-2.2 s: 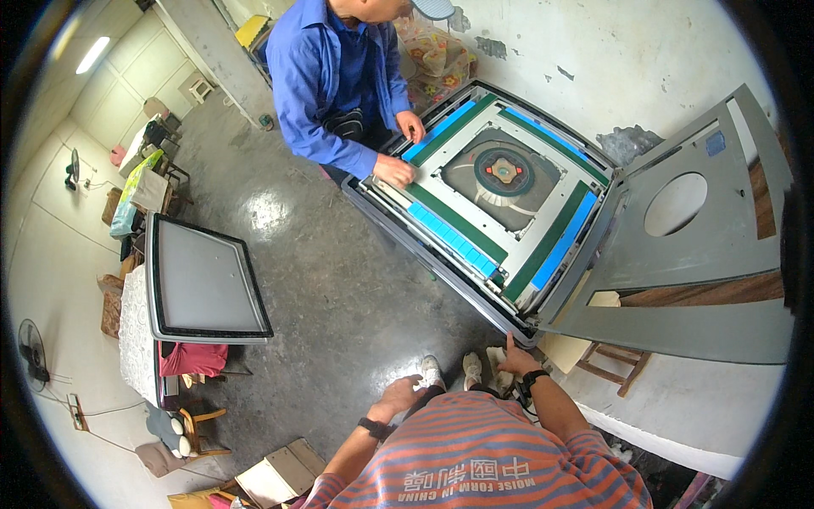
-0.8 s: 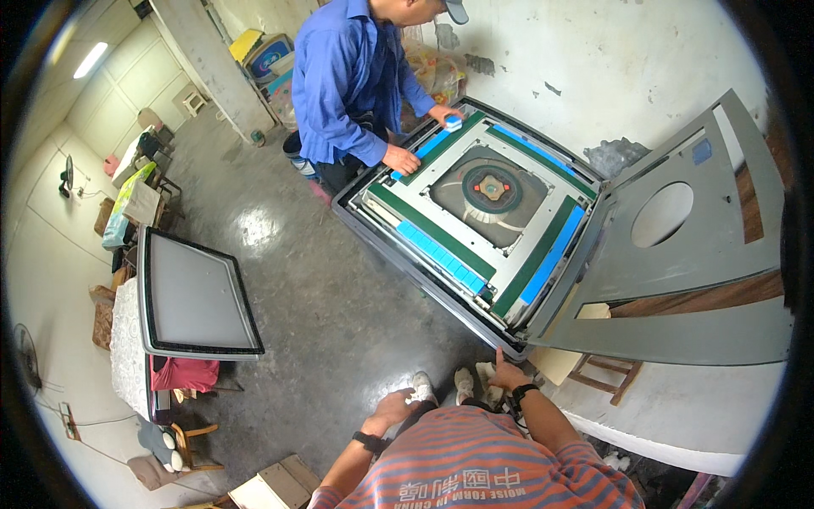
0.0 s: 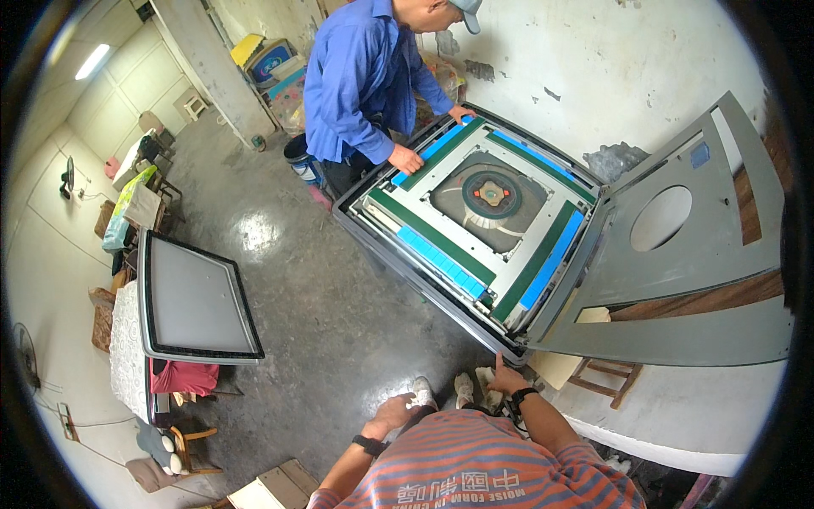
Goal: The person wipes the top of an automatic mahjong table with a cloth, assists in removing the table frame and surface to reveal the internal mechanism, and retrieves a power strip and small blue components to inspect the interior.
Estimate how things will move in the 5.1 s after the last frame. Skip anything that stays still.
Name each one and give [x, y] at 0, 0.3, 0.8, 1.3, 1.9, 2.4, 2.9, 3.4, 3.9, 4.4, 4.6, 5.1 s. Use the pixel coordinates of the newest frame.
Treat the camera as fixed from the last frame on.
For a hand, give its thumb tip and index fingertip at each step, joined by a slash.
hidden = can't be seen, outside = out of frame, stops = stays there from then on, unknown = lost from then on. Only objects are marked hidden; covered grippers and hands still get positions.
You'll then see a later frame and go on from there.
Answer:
grayish-white cloth: [487, 386] [487, 386] [486, 386] [486, 386] [485, 386] [486, 384] [459, 368] [340, 440] outside outside outside hidden
right hand: [488, 388]/[503, 351] [488, 389]/[502, 351] [487, 387]/[502, 349] [487, 387]/[500, 350] [486, 390]/[502, 352] [486, 386]/[501, 347] [457, 372]/[455, 357] [339, 441]/[327, 435] outside outside outside unknown

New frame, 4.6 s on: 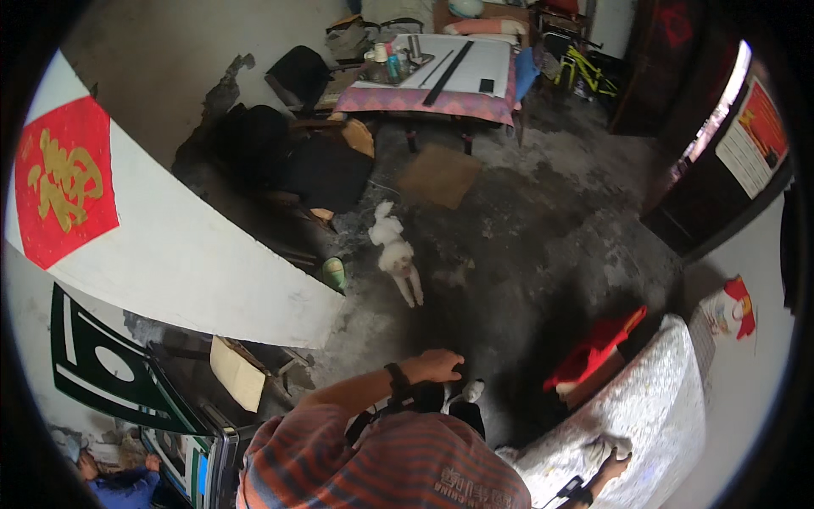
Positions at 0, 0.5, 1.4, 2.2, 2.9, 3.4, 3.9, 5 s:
clear plastic door curtain panel: hidden hidden [729, 122] [729, 122] [728, 109] [706, 105] [723, 108] hidden
clear plastic door curtain panel: hidden hidden [750, 153] [750, 153] [750, 153] [748, 189] hidden hidden
left hand: [457, 376]/[459, 362] [495, 275]/[488, 270] [563, 123]/[555, 122] [655, 108]/[654, 108] [729, 140]/[731, 140] [725, 116]/[726, 113] [725, 112]/[724, 105] [709, 92]/[709, 93]
right hand: [616, 446]/[631, 449] [599, 262]/[601, 272] [631, 98]/[630, 100] [699, 119]/[698, 121] [729, 148]/[729, 149] [768, 213]/[772, 213] [740, 185]/[740, 187] [725, 134]/[725, 134]

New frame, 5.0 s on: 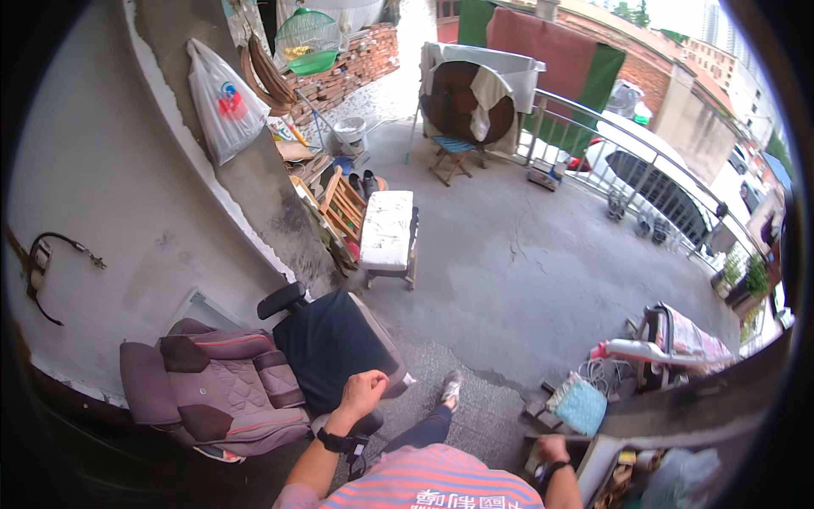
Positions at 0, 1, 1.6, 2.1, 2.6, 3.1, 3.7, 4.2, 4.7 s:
white power strip with cord: hidden hidden hidden hidden hidden [271, 152] [281, 173] [281, 172] [245, 120]
square brown wooden board: [295, 150] [295, 150] [295, 150] [295, 150] [280, 163] [283, 138] [289, 131] [288, 129] [282, 124]
left hand: [388, 380]/[389, 378] [406, 165]/[403, 167] [351, 146]/[347, 147] [318, 154]/[314, 157] [297, 161]/[283, 167] [294, 146]/[285, 148] [306, 135]/[300, 134] [304, 131]/[299, 133] [293, 131]/[287, 132]
right hand: [541, 451]/[542, 448] [508, 161]/[510, 162] [425, 123]/[426, 124] [324, 128]/[319, 130] [271, 170]/[260, 173] [277, 140]/[270, 146] [285, 168]/[273, 181] [286, 170]/[280, 178] [246, 118]/[236, 119]

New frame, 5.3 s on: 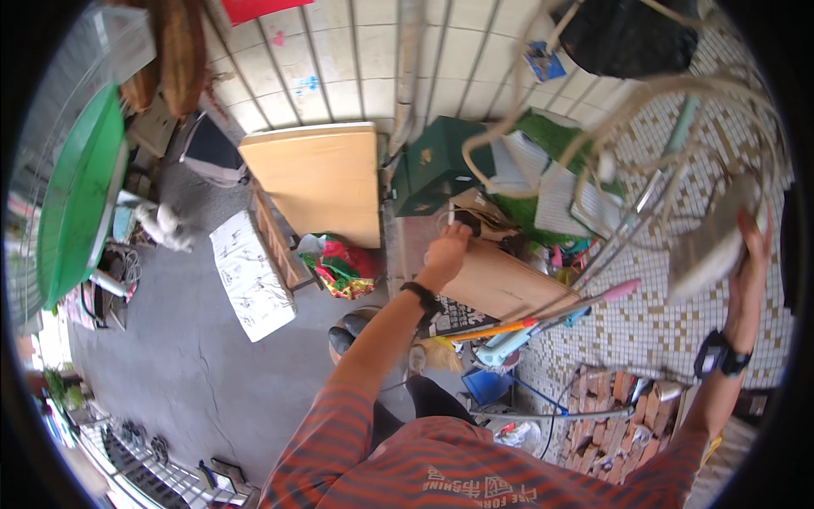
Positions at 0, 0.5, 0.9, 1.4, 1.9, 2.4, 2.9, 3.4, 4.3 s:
white power strip with cord: [711, 242] [512, 332] [360, 363] [173, 356] [115, 274] [102, 172] [135, 95] [170, 37] outside
square brown wooden board: [502, 282] [484, 273] [484, 273] [484, 273] hidden hidden hidden hidden hidden
left hand: [455, 246]/[462, 233] [428, 291]/[432, 263] [271, 388]/[263, 372] [162, 398]/[157, 385] [106, 301]/[105, 294] [92, 188]/[87, 179] [131, 96]/[135, 91] [170, 37]/[173, 34] outside

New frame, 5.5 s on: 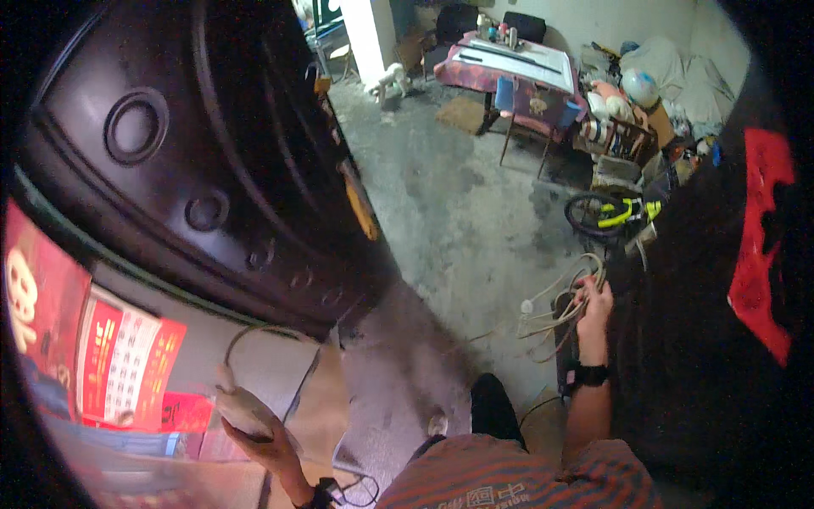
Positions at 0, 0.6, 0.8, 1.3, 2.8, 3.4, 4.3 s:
white power strip with cord: [251, 415] [395, 198] [390, 132] [407, 53] [289, 54] [225, 61] [226, 79]
left hand: [275, 420]/[227, 416] [404, 210]/[381, 199] [392, 136]/[379, 139] [406, 51]/[407, 60] [286, 26]/[289, 35] [234, 33]/[232, 39] [226, 87]/[224, 92]
right hand: [590, 277]/[589, 277] [482, 116]/[483, 115] [476, 76]/[475, 75] [426, 32]/[418, 35] [322, 56]/[323, 59] [330, 64]/[330, 63] [258, 51]/[258, 53]

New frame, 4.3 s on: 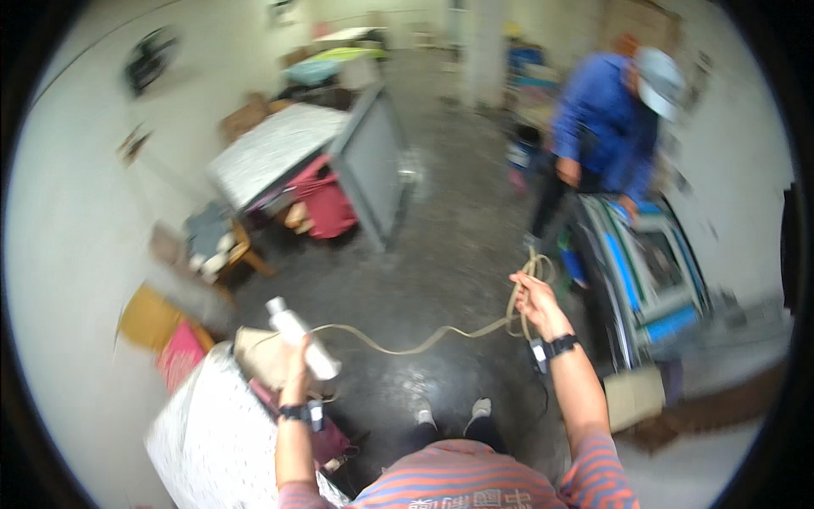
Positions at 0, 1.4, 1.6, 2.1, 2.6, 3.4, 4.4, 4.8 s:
white power strip with cord: [304, 342] [383, 316] [352, 305] [348, 285] [401, 293] [400, 282] [385, 307] [461, 311]
left hand: [301, 341]/[299, 336] [374, 308]/[400, 298] [344, 296]/[371, 288] [332, 275]/[353, 266] [384, 304]/[393, 302] [369, 289]/[390, 273] [349, 310]/[354, 313] [442, 304]/[466, 302]
right hand: [517, 274]/[509, 277] [441, 250]/[427, 262] [508, 235]/[497, 246] [585, 261]/[568, 257] [668, 246]/[654, 233] [688, 263]/[667, 255] [748, 295]/[737, 270] [737, 295]/[731, 262]

